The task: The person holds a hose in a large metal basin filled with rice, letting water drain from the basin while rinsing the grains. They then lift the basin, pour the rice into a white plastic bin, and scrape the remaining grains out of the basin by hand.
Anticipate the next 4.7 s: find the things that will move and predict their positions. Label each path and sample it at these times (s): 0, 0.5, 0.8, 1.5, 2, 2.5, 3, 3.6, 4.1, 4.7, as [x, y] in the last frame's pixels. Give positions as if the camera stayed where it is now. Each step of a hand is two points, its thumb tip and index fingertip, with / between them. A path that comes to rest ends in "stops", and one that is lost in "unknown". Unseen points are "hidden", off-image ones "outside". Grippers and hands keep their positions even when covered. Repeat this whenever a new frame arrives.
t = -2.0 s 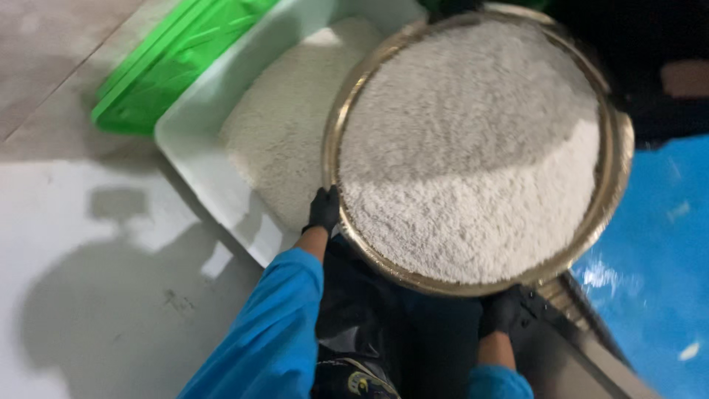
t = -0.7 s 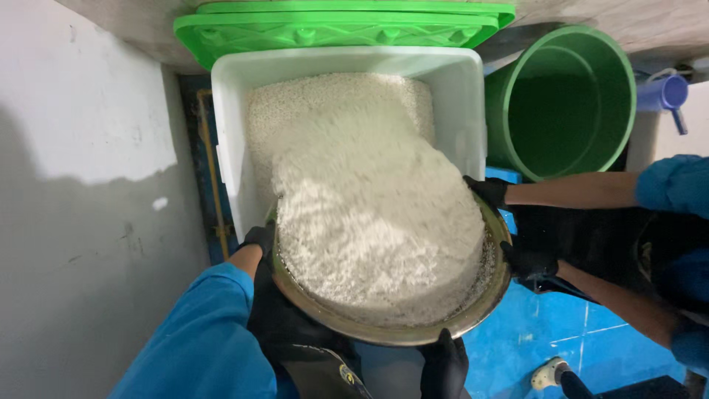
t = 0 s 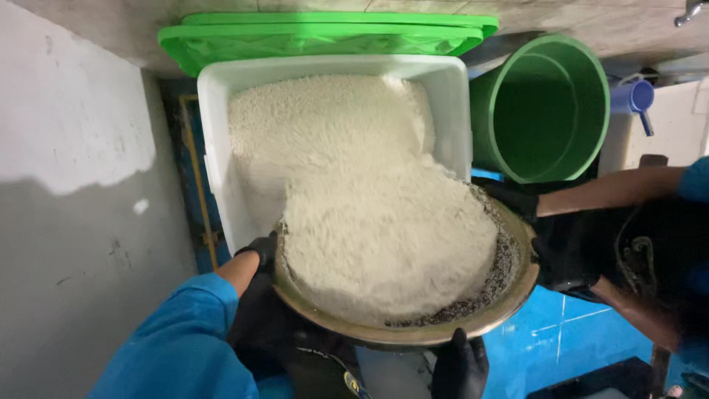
large perforated metal basin: [403, 257] [407, 263] [399, 272] [421, 283] [481, 272] [482, 270] [503, 244] [490, 219] [465, 219] [502, 223]
left hand: [287, 226]/[279, 240] [292, 246]/[295, 245] [285, 260]/[293, 252] [294, 261]/[307, 259] [325, 269]/[337, 270] [324, 267]/[336, 268] [338, 262]/[351, 264] [337, 258]/[350, 260] [353, 265]/[366, 268] [359, 269]/[371, 275]
right hand: [463, 335]/[463, 319] [472, 338]/[476, 317] [474, 347]/[475, 327] [448, 387]/[462, 362] [476, 391]/[478, 375] outside/[484, 379] [456, 392]/[472, 398] [447, 351]/[447, 361] [435, 328]/[432, 339] [401, 349]/[407, 356]

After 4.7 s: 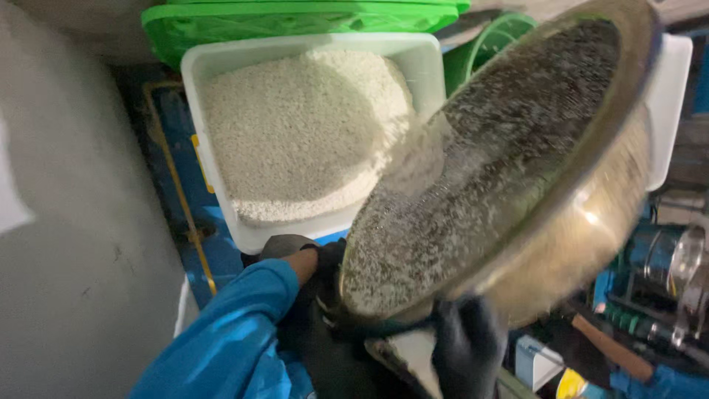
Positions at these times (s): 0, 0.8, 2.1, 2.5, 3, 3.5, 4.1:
large perforated metal basin: [507, 175] [473, 181] [488, 281] [496, 277] [514, 252] [536, 219] [503, 207]
left hand: [371, 238]/[380, 242] [371, 243]/[379, 247] [426, 249]/[422, 256] [471, 251]/[467, 255] [510, 224]/[506, 230] [531, 196]/[524, 202] [465, 198]/[459, 190]
right hand: [454, 286]/[459, 290] [454, 256]/[456, 265] [590, 342]/[581, 324] [560, 336]/[550, 332] [546, 302]/[545, 300] [555, 263]/[551, 262] [479, 229]/[471, 233]

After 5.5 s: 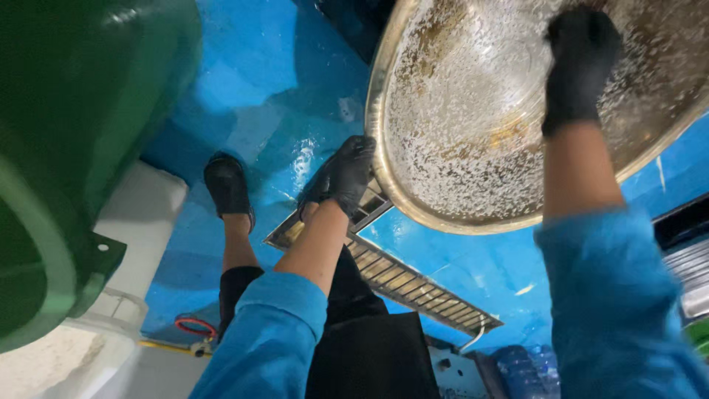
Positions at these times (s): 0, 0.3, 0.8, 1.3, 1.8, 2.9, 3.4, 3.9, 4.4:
large perforated metal basin: [532, 78] outside stops
left hand: [377, 129]/[377, 131] [353, 182]/[354, 157] [278, 229]/[286, 213] [252, 324]/[265, 314] outside/[38, 393] outside/[53, 392] outside/[48, 396] [46, 392]/[53, 393] [80, 379]/[71, 364]
right hand: outside [492, 109]/[543, 83] [329, 231]/[337, 198] [241, 305]/[243, 278] outside outside outside [44, 335]/[25, 318] outside

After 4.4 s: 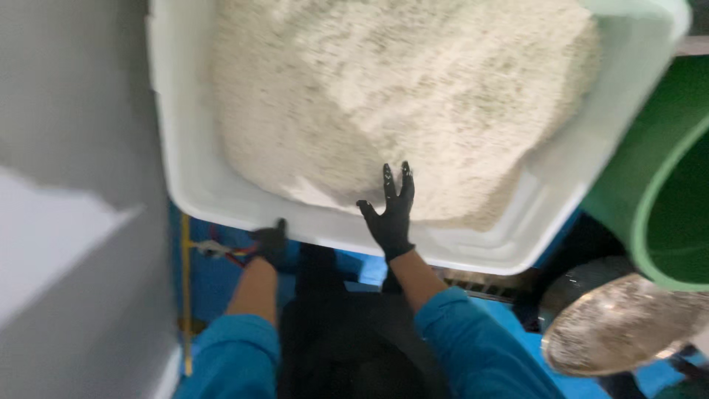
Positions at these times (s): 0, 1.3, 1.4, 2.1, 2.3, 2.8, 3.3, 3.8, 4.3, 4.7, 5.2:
left hand: [289, 214]/[281, 192] [284, 228]/[284, 208] [285, 227]/[285, 209] [284, 201]/[253, 202] [285, 206]/[251, 217] [287, 210]/[245, 229] [291, 204]/[270, 224] [244, 228]/[251, 217] [245, 242]/[256, 228] [244, 258]/[248, 239] [220, 247]/[222, 251]
right hand: [348, 188]/[381, 142] [385, 163]/[403, 135] [413, 165]/[432, 142] [496, 89]/[527, 60] [452, 59]/[494, 23] [297, 1]/outside [334, 79]/[343, 46] [449, 167]/[469, 156] [327, 135]/[372, 124] [249, 114]/[250, 78] [412, 117]/[427, 99]

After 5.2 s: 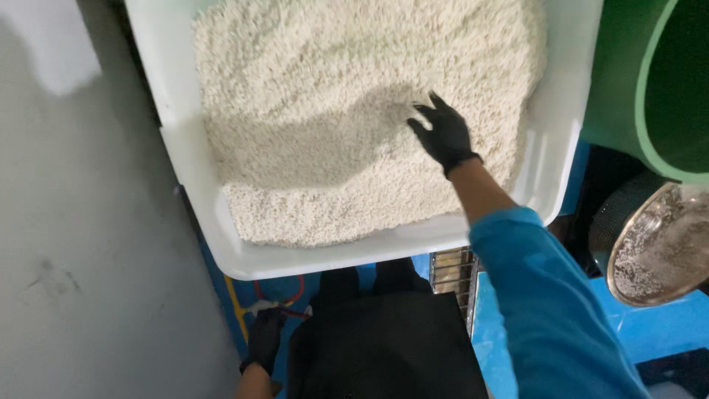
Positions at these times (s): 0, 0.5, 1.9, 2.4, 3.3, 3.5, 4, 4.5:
left hand: [281, 295]/[284, 298] [285, 314]/[289, 312] [326, 283]/[318, 256] [536, 253]/[518, 229] outside/[696, 183] outside outside outside
right hand: [404, 120]/[412, 100] [561, 42]/outside [528, 335]/[533, 319] [585, 372]/[569, 374] [693, 363]/[668, 354] outside [690, 346]/[663, 338] outside

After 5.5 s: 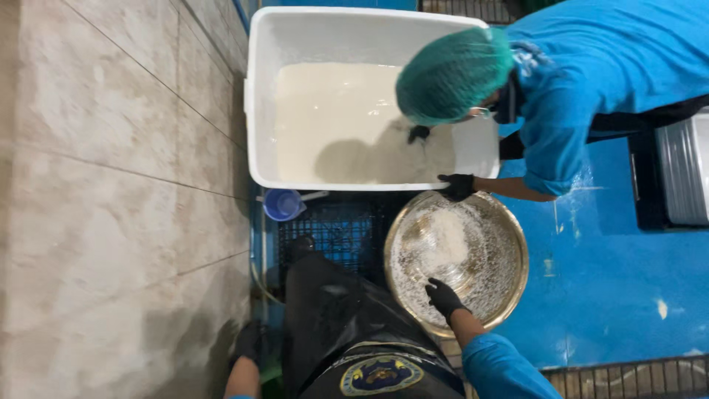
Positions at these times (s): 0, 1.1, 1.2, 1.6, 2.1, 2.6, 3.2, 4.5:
left hand: [262, 304]/[271, 316] [291, 226]/[292, 234] [296, 228]/[297, 236] [294, 237]/[292, 240] [295, 237]/[293, 236] [311, 240]/[307, 246] [311, 238]/[308, 242] [317, 234]/[308, 235]
right hand: [417, 280]/[421, 272] [416, 347]/[421, 343] [414, 350]/[420, 345] [424, 343]/[427, 338] [419, 344]/[423, 339] [414, 352]/[416, 350] [423, 352]/[425, 349] [437, 329]/[428, 327]

